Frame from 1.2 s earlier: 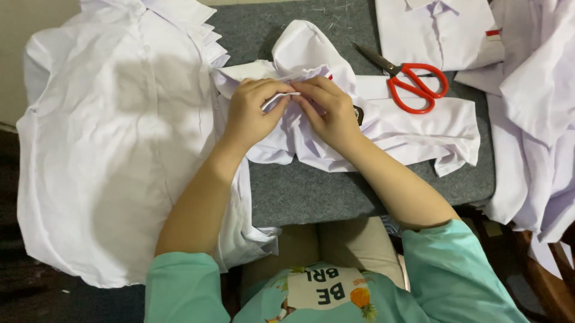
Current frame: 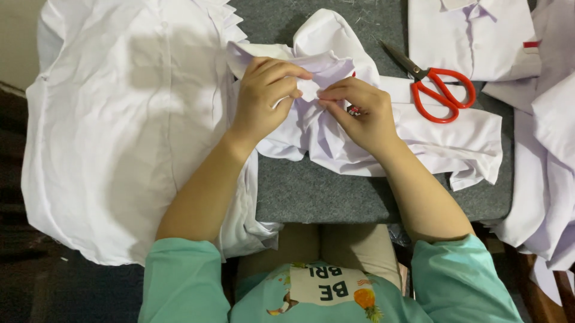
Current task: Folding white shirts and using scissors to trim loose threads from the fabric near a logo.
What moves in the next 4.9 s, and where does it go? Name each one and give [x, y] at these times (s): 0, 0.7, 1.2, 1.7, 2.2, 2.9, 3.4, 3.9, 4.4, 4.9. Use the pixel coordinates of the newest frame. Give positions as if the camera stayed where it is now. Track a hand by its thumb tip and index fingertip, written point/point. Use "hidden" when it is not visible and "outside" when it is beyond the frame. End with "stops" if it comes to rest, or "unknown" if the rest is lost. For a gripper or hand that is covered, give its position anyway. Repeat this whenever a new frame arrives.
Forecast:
red-handled scissors: [428, 80] [428, 80] [428, 80] [428, 80] [422, 77] [409, 99] [388, 116] [382, 117] [351, 160] [323, 197]
white shirt with dark shield logo: [346, 130] [345, 129] [345, 127] [344, 120] [341, 114] [338, 115] stops
left hand: [296, 84]/[293, 98] [288, 89]/[291, 99] [300, 106]/[309, 103] [317, 107]/[315, 106] [307, 103]/[302, 109] [299, 92]/[295, 101] [294, 111]/[294, 116] [295, 113]/[294, 118] [293, 127]/[293, 129] [296, 127]/[293, 130]
right hand: [321, 102]/[321, 99] [323, 105]/[327, 105] [326, 99]/[326, 98] [354, 96]/[357, 90] [422, 93]/[438, 87] [401, 120]/[413, 109] [384, 138]/[402, 119] [377, 150]/[384, 116] [374, 153]/[340, 187] [341, 185]/[314, 220]

